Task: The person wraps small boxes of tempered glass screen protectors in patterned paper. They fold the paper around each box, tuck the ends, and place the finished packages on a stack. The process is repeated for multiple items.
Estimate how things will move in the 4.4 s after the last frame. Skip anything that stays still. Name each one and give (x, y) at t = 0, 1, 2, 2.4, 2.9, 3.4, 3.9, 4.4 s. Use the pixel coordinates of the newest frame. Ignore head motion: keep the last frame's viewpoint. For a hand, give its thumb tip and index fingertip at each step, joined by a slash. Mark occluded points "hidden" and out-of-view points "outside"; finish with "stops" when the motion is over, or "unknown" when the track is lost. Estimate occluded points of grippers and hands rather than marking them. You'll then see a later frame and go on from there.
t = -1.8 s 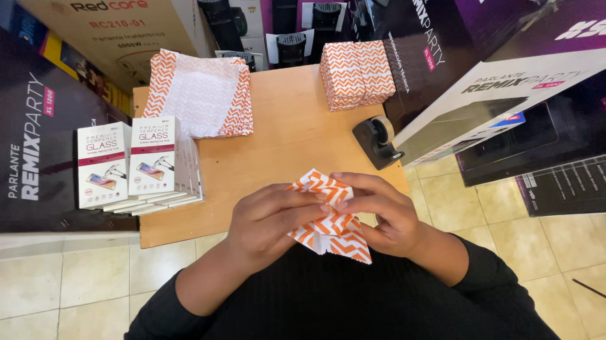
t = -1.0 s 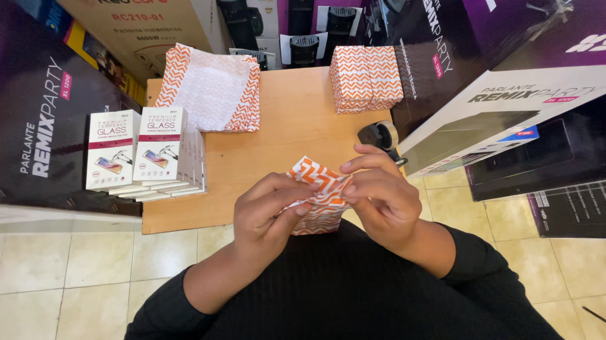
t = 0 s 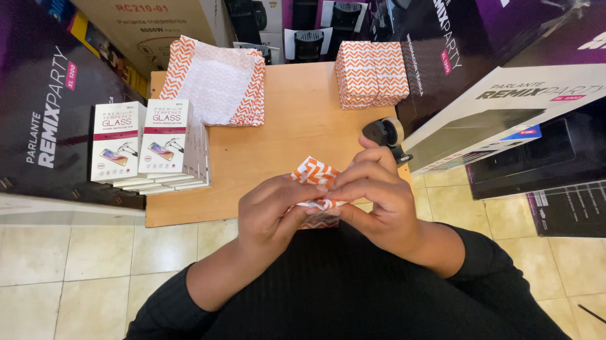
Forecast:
box wrapped in orange zigzag paper: (319, 194) (334, 230) (335, 227) (338, 227) (336, 220) (333, 213) (323, 209) (325, 206)
left hand: (319, 205)/(322, 191) (333, 241)/(343, 242) (335, 237)/(346, 235) (333, 232)/(343, 229) (342, 225)/(349, 226) (332, 218)/(339, 217) (319, 220)/(311, 206) (311, 207)/(319, 202)
right hand: (325, 206)/(328, 196) (331, 209)/(334, 197) (337, 209)/(334, 206) (339, 202)/(344, 194) (337, 192)/(342, 190) (360, 253)/(336, 202) (348, 214)/(369, 228) (344, 205)/(334, 191)

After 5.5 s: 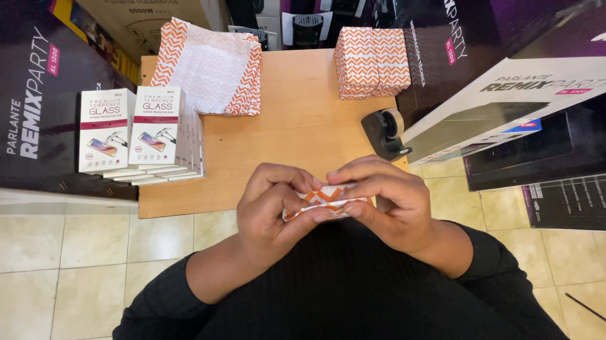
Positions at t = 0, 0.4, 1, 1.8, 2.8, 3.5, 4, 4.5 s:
box wrapped in orange zigzag paper: (325, 201) (317, 208) (331, 208) (297, 192) (303, 169) (290, 170) (285, 168) (305, 184)
left hand: (330, 208)/(309, 208) (310, 192)/(283, 216) (311, 225)/(329, 218) (270, 205)/(283, 198) (303, 199)/(322, 199) (297, 200)/(315, 201) (301, 197)/(320, 198) (313, 207)/(324, 206)
right hand: (346, 204)/(340, 199) (348, 214)/(327, 203) (351, 231)/(354, 221) (407, 142)/(412, 154) (332, 186)/(340, 191) (324, 184)/(336, 188) (324, 180)/(345, 178) (313, 191)/(332, 164)

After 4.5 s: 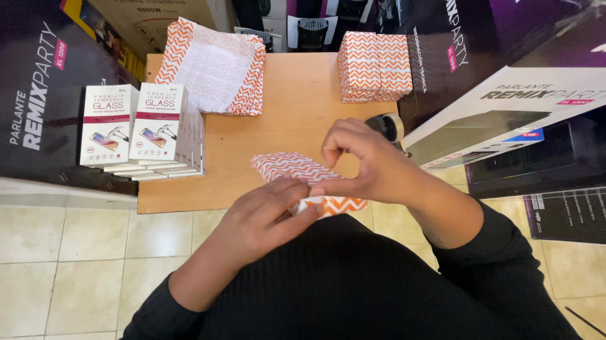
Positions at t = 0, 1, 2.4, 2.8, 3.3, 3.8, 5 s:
box wrapped in orange zigzag paper: (305, 183) (319, 209) (360, 192) (356, 191) (355, 206) (355, 210) (370, 214)
left hand: (313, 206)/(323, 205) (298, 220)/(269, 197) (291, 171)/(295, 176) (307, 190)/(299, 170) (302, 187)/(297, 171) (313, 203)/(311, 172) (339, 229)/(338, 235)
right hand: (313, 191)/(332, 165) (318, 223)/(334, 208) (360, 199)/(367, 183) (394, 209)/(413, 181) (400, 216)/(417, 200) (399, 203)/(414, 205) (400, 238)/(412, 234)

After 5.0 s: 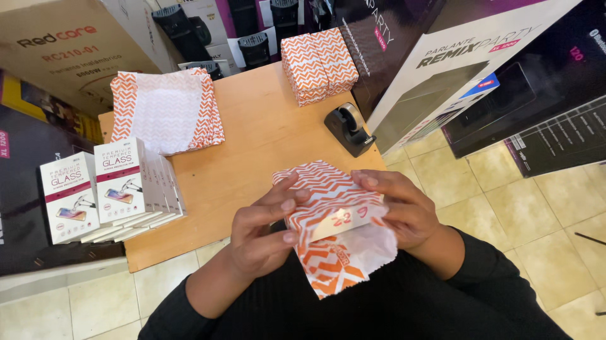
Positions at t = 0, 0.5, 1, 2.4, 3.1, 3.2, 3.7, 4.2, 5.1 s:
box wrapped in orange zigzag paper: (329, 208) (322, 216) (296, 191) (310, 215) (315, 228) (315, 225) (327, 225) (333, 232) (324, 226)
left hand: (303, 231)/(300, 238) (301, 230)/(311, 231) (304, 221)/(307, 220) (276, 225)/(278, 221) (289, 224)/(320, 232) (289, 226)/(318, 234) (300, 242)/(333, 236) (315, 244)/(338, 242) (304, 235)/(331, 232)
right hand: (367, 222)/(375, 215) (358, 222)/(348, 211) (333, 221)/(339, 213) (346, 248)/(388, 233) (337, 227)/(328, 232) (334, 226)/(325, 228) (345, 209)/(335, 187) (338, 212)/(345, 201) (323, 201)/(329, 192)

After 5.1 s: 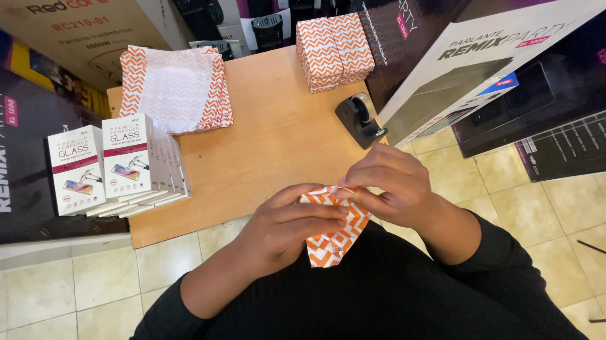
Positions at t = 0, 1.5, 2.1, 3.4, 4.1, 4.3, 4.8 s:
box wrapped in orange zigzag paper: (334, 217) (332, 195) (330, 193) (321, 196) (329, 197) (324, 197) (333, 195)
left hand: (314, 225)/(342, 224) (325, 200)/(327, 195) (325, 198)/(324, 193) (327, 205)/(322, 187) (332, 210)/(325, 200) (323, 209)/(315, 198) (306, 209)/(318, 197)
right hand: (336, 192)/(342, 184) (340, 206)/(342, 217) (342, 193)/(338, 187) (330, 200)/(330, 191) (334, 183)/(343, 174) (336, 187)/(330, 181) (345, 205)/(347, 192)

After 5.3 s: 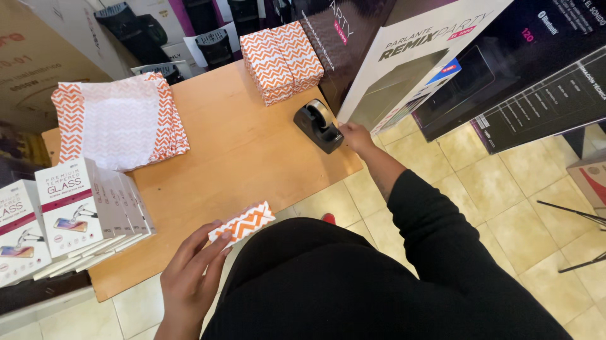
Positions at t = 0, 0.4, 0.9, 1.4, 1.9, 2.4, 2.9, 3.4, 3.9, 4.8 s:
box wrapped in orange zigzag paper: (242, 225) (249, 221) (262, 202) (244, 194) (242, 197) (254, 183) (253, 138) (270, 50) (266, 57) (297, 59)
piece of clear tape: hidden (339, 139) (308, 161) (267, 199) hidden hidden hidden hidden hidden hidden
left hand: (224, 247)/(228, 236) (228, 245)/(236, 235) (238, 233)/(253, 222) (248, 222)/(264, 216) (246, 220)/(262, 214) (265, 218)/(280, 206) (220, 146)/(213, 131) (244, 36)/(239, 38) (270, 34)/(260, 34) (116, 213)/(111, 209)
right hand: (339, 123)/(342, 135) (342, 135)/(348, 143) (313, 162)/(310, 161) (275, 198)/(267, 198) (279, 194)/(282, 172) (271, 168)/(278, 168) (351, 150)/(350, 145) (382, 179)/(381, 178) (400, 184)/(398, 182) (287, 222)/(282, 216)

